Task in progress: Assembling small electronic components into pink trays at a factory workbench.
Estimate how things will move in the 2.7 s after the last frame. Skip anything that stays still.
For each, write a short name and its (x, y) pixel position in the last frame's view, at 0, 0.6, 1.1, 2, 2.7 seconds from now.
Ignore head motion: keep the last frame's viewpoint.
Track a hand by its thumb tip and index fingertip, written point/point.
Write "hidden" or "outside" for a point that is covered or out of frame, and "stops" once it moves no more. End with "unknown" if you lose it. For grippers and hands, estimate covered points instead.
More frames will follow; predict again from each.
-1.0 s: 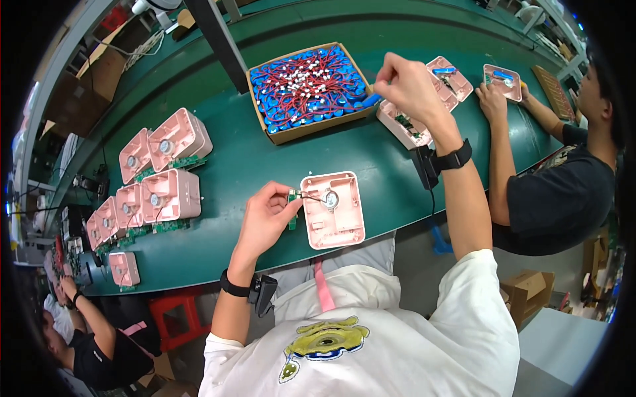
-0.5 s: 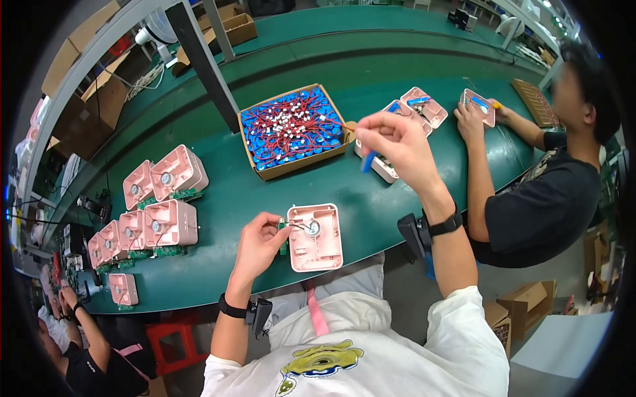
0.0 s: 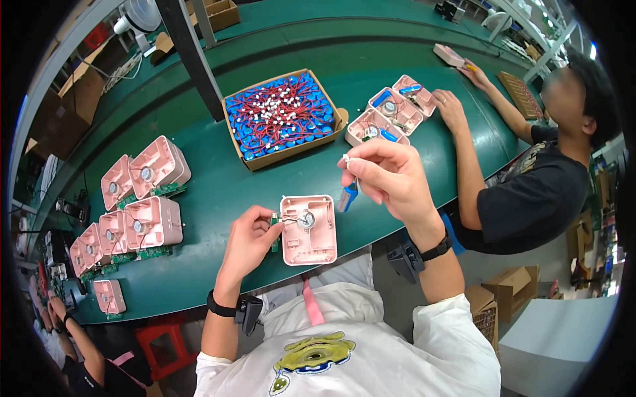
blue battery with red lead and white plug: (347, 198) (311, 201) (284, 203) hidden (313, 199)
right hand: (352, 161)/(342, 161) (317, 202)/(316, 199) (297, 188)/(299, 183) (301, 219)/(300, 218) (306, 238)/(307, 206)

